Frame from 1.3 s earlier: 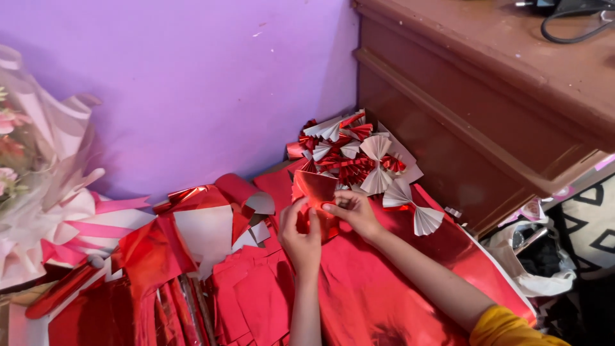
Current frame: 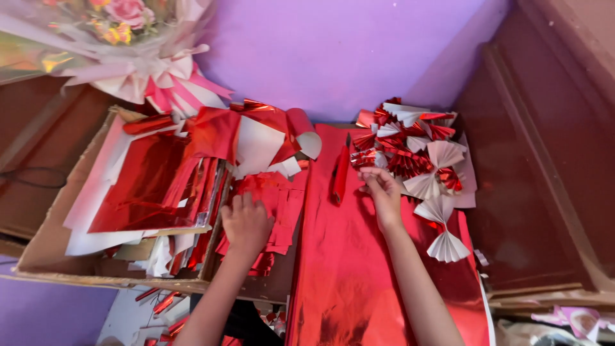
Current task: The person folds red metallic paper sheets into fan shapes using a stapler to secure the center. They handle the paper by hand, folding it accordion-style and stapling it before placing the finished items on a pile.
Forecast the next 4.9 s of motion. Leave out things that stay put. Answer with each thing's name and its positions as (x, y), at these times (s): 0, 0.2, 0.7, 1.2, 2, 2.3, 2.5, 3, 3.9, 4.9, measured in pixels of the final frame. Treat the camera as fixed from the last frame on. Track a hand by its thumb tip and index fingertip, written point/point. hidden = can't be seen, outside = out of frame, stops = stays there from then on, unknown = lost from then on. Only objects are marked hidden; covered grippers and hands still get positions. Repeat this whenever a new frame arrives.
red metallic paper sheet with white back: (304, 133) (304, 133) (304, 133) (349, 149) (372, 186) (356, 188) (350, 179) stops
left hand: (270, 219)/(256, 209) (272, 220)/(258, 202) (301, 169)/(289, 150) (326, 166)/(327, 163) (324, 160)/(330, 145) (348, 184)/(342, 158) (342, 171)/(335, 161) (341, 170)/(333, 161) (336, 168)/(335, 162) (335, 167)/(335, 161)
right hand: (366, 175)/(362, 169) (368, 176)/(364, 171) (371, 182)/(367, 176) (365, 176)/(370, 159) (381, 177)/(377, 174) (369, 182)/(368, 184) (380, 162)/(366, 163) (360, 174)/(365, 167) (368, 169)/(371, 165) (370, 173)/(368, 170)

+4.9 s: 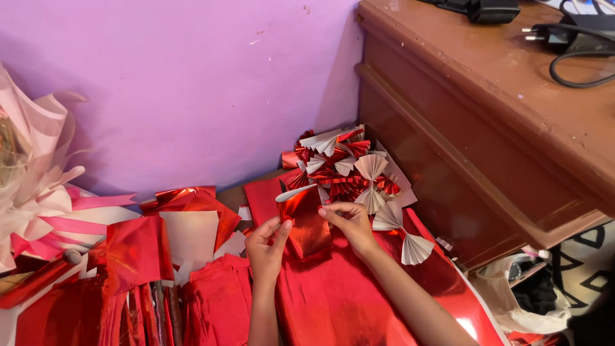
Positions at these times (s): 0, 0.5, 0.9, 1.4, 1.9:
red metallic paper sheet with white back: (305, 221) (309, 223) (310, 226) (302, 217) (300, 205)
left hand: (289, 225)/(285, 217) (295, 224)/(292, 224) (293, 225)/(290, 231) (286, 220)/(282, 231) (298, 224)/(294, 228)
right hand: (324, 213)/(321, 210) (321, 212)/(320, 210) (319, 212)/(319, 210) (310, 232)/(312, 220) (327, 216)/(320, 193)

